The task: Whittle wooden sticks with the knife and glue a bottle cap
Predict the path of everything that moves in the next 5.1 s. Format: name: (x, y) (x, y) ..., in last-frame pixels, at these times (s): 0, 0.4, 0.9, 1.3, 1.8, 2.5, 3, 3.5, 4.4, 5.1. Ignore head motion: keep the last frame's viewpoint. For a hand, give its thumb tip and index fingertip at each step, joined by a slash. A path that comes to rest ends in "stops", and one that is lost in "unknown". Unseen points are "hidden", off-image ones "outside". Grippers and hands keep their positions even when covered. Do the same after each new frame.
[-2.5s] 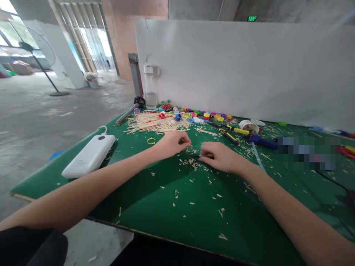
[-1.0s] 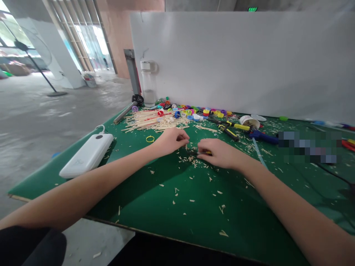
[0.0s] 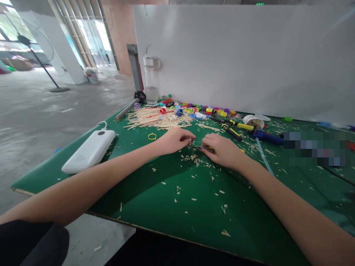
left hand: (188, 141)/(196, 140) (191, 142)/(198, 146) (189, 141)/(192, 141) (189, 141)/(192, 142) (192, 142)/(196, 144) stops

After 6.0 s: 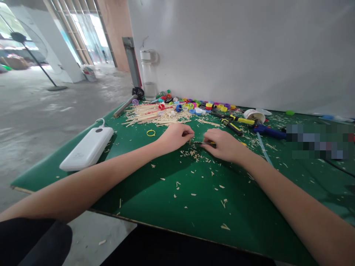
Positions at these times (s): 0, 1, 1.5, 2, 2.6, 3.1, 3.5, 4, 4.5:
yellow and black utility knife: (210, 144) (209, 143) (208, 144) (206, 143) (206, 145) (204, 143) (209, 149) (214, 150) (212, 155)
short wooden stick: (190, 140) (190, 140) (191, 140) (192, 140) (190, 140) (192, 140) (194, 143) (194, 147) (195, 148)
left hand: (192, 136)/(192, 140) (192, 136)/(194, 138) (192, 137)/(195, 138) (193, 137)/(195, 140) (191, 136)/(193, 140) (192, 137)/(196, 140) (195, 140)/(196, 142) (196, 143)/(197, 145) (198, 143)/(199, 146)
right hand: (202, 146)/(209, 146) (203, 145)/(208, 146) (201, 145)/(207, 146) (198, 145)/(204, 146) (200, 145)/(204, 147) (197, 145)/(201, 146) (204, 149)/(207, 151) (209, 151)/(213, 154) (207, 154)/(210, 157)

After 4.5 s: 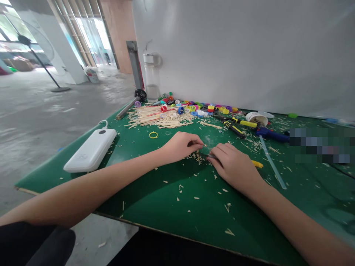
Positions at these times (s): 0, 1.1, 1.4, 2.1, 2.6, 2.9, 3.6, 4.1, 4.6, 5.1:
yellow and black utility knife: (215, 158) (214, 154) (216, 156) (214, 154) (258, 168) (269, 124) (214, 156) (214, 154) (212, 154) (210, 154)
right hand: (210, 157)/(214, 160) (207, 155)/(212, 156) (209, 154)/(215, 157) (210, 153)/(214, 155) (250, 171)/(253, 168) (256, 124)/(253, 125) (209, 155)/(213, 158) (209, 154)/(213, 156) stops

